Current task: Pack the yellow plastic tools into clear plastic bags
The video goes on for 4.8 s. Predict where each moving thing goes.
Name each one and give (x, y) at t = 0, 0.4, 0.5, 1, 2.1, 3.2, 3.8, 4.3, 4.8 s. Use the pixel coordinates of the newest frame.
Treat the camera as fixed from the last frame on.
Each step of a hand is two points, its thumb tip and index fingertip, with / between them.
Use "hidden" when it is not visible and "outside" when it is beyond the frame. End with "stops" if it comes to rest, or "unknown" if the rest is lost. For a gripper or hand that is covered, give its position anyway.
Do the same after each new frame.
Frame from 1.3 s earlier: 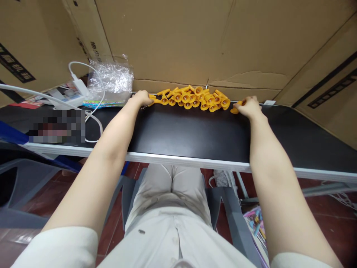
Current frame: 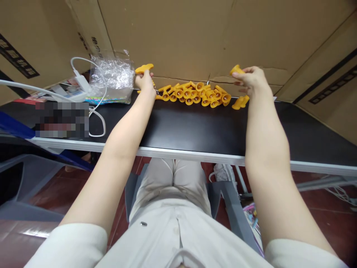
yellow T-handle corkscrew: (146, 71) (155, 79) (157, 79) (164, 82) (175, 88) stops
yellow plastic sleeve: (237, 71) (219, 78) (215, 78) (196, 93) (194, 91) (194, 86) stops
left hand: (145, 71)/(148, 70) (154, 77)/(156, 78) (157, 78)/(159, 78) (163, 82)/(167, 84) (175, 95)/(178, 87) (177, 91)/(179, 85) (181, 89)/(180, 85) (182, 89)/(180, 85) (184, 89)/(182, 84)
right hand: (232, 77)/(240, 72) (210, 79)/(216, 73) (206, 82)/(211, 76) (192, 99)/(189, 91) (191, 96)/(196, 85) (194, 84)/(197, 85) (194, 89)/(198, 83) (194, 85)/(198, 85) (193, 86)/(198, 84)

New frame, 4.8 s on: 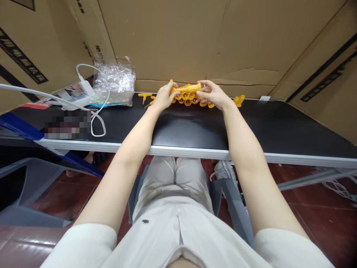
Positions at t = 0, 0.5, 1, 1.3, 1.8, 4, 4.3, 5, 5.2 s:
yellow T-handle corkscrew: (175, 89) (175, 89) (175, 88) (175, 87) (187, 74) hidden hidden hidden hidden
yellow plastic sleeve: (194, 88) (195, 89) (193, 88) (193, 89) (203, 78) hidden hidden hidden hidden
yellow T-handle corkscrew: (153, 98) (153, 98) (153, 98) (153, 98) (153, 98) (148, 97) (145, 75) (165, 82) (165, 82)
yellow plastic sleeve: (236, 100) (236, 100) (236, 100) (236, 100) (236, 100) (232, 98) (233, 85) (192, 94) (192, 95)
left hand: (183, 91)/(180, 86) (182, 91)/(180, 87) (180, 90)/(178, 88) (182, 91)/(179, 89) (177, 84)/(171, 75) (152, 104)/(151, 99) (150, 81)/(154, 81) (175, 83)/(174, 83) (176, 85)/(175, 82)
right hand: (191, 88)/(195, 86) (199, 76)/(195, 94) (192, 87)/(193, 88) (193, 79)/(194, 90) (204, 65)/(201, 76) (226, 104)/(230, 103) (229, 92)/(232, 85) (189, 98)/(191, 93) (191, 99)/(192, 93)

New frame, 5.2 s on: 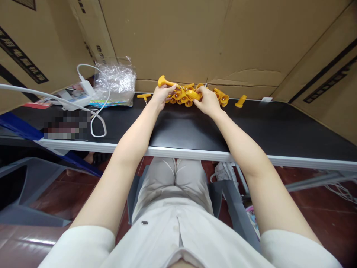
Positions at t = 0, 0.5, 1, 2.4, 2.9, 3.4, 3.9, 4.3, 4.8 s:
yellow T-handle corkscrew: (166, 83) (174, 86) (178, 90) stops
yellow plastic sleeve: (193, 95) (192, 95) (196, 93) (195, 91) stops
left hand: (177, 85)/(176, 83) (184, 86)/(183, 88) (181, 86)/(176, 77) (179, 99)/(178, 91) (176, 99)/(177, 91) (180, 99)/(178, 90) (178, 96)/(177, 90) stops
right hand: (192, 100)/(193, 94) (188, 100)/(190, 93) (193, 97)/(194, 91) (193, 95)/(198, 91) (200, 79)/(196, 96) (202, 77)/(196, 94) (195, 94)/(196, 85) (193, 92)/(197, 86) (194, 85)/(198, 92)

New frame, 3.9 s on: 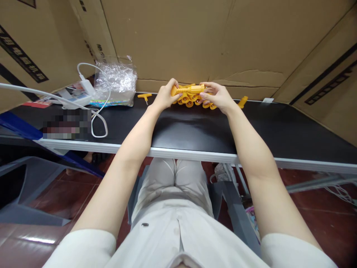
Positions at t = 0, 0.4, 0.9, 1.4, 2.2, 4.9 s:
left hand: (179, 96)/(178, 90) (178, 96)/(179, 90) (178, 97)/(179, 90) (179, 98)/(180, 91) (179, 98)/(180, 90) (145, 102)/(149, 95)
right hand: (196, 95)/(197, 85) (195, 93)/(199, 87) (195, 86)/(199, 92) (199, 76)/(198, 91) (194, 90)/(202, 92) unknown

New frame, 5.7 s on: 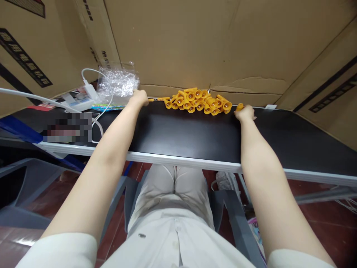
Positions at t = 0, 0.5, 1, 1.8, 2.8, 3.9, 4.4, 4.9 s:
yellow T-handle corkscrew: (148, 99) (174, 99) (174, 101) (177, 101) (176, 100) (176, 98) (176, 98) (221, 64)
yellow plastic sleeve: (240, 108) (203, 98) (197, 100) (195, 101) (193, 100) (193, 97) (193, 97) (226, 76)
left hand: (147, 105)/(143, 99) (171, 104)/(174, 97) (170, 106)/(173, 99) (176, 107)/(178, 101) (176, 105)/(176, 100) (180, 102)/(177, 96) (182, 106)/(179, 93) (176, 115)/(177, 98)
right hand: (235, 113)/(238, 108) (204, 103)/(199, 96) (196, 105)/(193, 98) (186, 105)/(193, 97) (194, 94)/(193, 99) (191, 97)/(193, 93) (192, 87)/(193, 93) (200, 90)/(204, 83)

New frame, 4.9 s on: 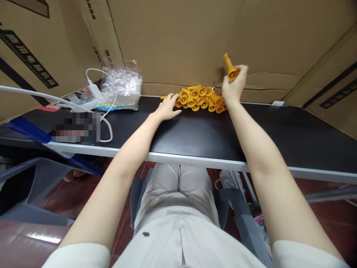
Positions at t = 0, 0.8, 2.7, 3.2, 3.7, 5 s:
yellow plastic sleeve: (232, 73) (227, 98) hidden hidden hidden hidden
pile of yellow plastic tools: (200, 99) (203, 100) (241, 104) stops
clear plastic bag with colored header: hidden hidden (167, 61) (167, 104) hidden (165, 105)
assembled yellow plastic tool: hidden hidden (204, 99) (204, 99) (210, 99) (197, 109)
left hand: (180, 114)/(180, 97) (187, 98)/(189, 98) (156, 95)/(165, 93) (162, 108)/(158, 105) unknown
right hand: (205, 88)/(208, 80) (219, 103)/(222, 93) (210, 104)/(210, 96) (212, 105)/(210, 98) (218, 102)/(217, 97) (198, 114)/(200, 110)

